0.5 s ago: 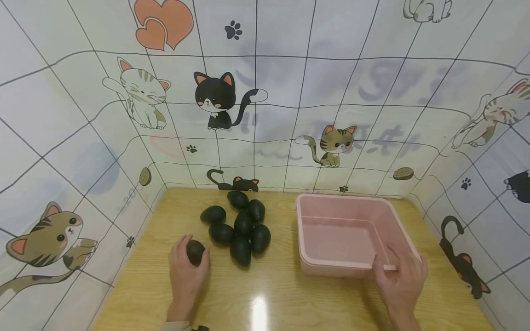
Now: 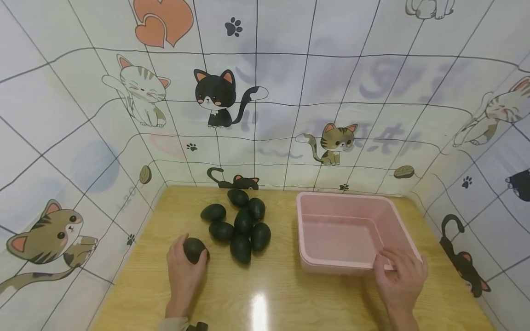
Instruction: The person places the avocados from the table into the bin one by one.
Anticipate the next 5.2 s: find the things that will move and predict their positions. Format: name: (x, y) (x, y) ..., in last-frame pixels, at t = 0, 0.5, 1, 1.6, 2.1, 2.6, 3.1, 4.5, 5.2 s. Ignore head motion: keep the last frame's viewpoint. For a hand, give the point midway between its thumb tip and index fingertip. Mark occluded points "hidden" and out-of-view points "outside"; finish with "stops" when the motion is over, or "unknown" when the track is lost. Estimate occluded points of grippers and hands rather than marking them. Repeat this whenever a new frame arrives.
dark green avocado: (195, 250) (195, 250) (197, 251) (195, 250) (195, 250) (197, 250) (196, 246) (209, 238) (216, 234)
left hand: (199, 244) (200, 246) (202, 246) (200, 246) (201, 245) (202, 244) (201, 240) (215, 234) (222, 231)

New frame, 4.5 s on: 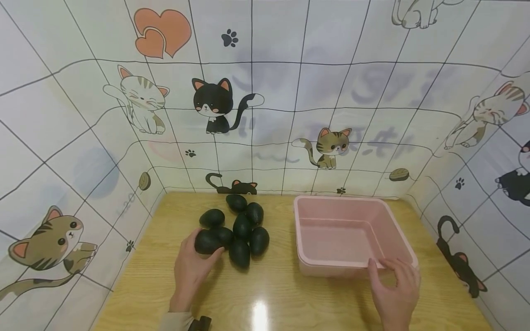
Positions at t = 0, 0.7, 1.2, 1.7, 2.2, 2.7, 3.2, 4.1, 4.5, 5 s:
dark green avocado: (208, 242) (215, 238) (220, 236) (225, 235) (231, 235) (242, 237) (250, 238) (270, 233) (276, 232) (283, 230)
left hand: (214, 239) (220, 235) (226, 234) (232, 231) (239, 230) (251, 232) (258, 232) (279, 230) (284, 230) (292, 230)

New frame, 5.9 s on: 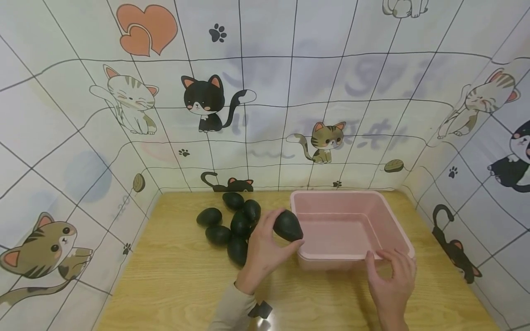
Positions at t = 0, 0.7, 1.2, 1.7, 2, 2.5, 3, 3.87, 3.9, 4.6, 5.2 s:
dark green avocado: (287, 226) (294, 227) (295, 229) (300, 232) (304, 232) (310, 233) (311, 233) (322, 239) stops
left hand: (297, 225) (303, 224) (306, 224) (313, 224) (317, 226) (322, 225) (323, 225) (313, 223) (312, 223) (304, 226) (300, 227)

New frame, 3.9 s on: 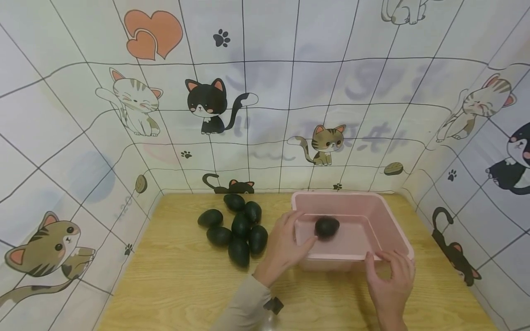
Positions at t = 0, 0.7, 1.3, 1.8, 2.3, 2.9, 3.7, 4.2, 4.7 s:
left hand: (313, 224) (304, 227) (301, 228) (294, 228) (291, 230) (286, 232) (278, 233) (268, 233) (259, 233)

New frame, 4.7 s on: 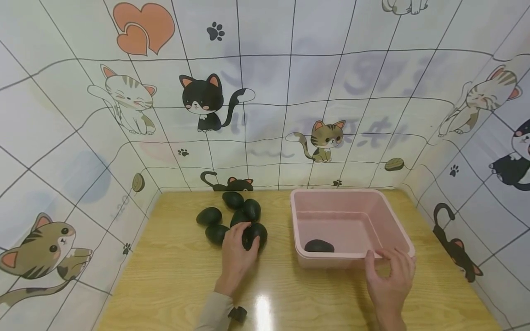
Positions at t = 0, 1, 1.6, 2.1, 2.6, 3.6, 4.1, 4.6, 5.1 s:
dark green avocado: (237, 249) (239, 245) (239, 249) (239, 252) (238, 252) (239, 245) (243, 241) (245, 239) (246, 237)
left hand: (258, 231) (249, 238) (248, 243) (247, 247) (247, 248) (247, 241) (252, 238) (254, 236) (255, 234)

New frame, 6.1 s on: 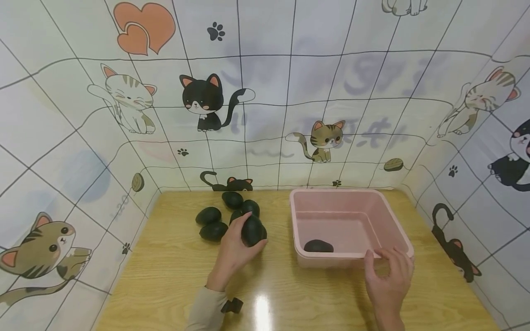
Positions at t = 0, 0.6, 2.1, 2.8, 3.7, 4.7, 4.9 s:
dark green avocado: (252, 232) (257, 230) (267, 222) (275, 222) (284, 224) (299, 226) (300, 226)
left hand: (262, 226) (267, 225) (279, 217) (285, 218) (295, 222) (311, 225) (312, 224)

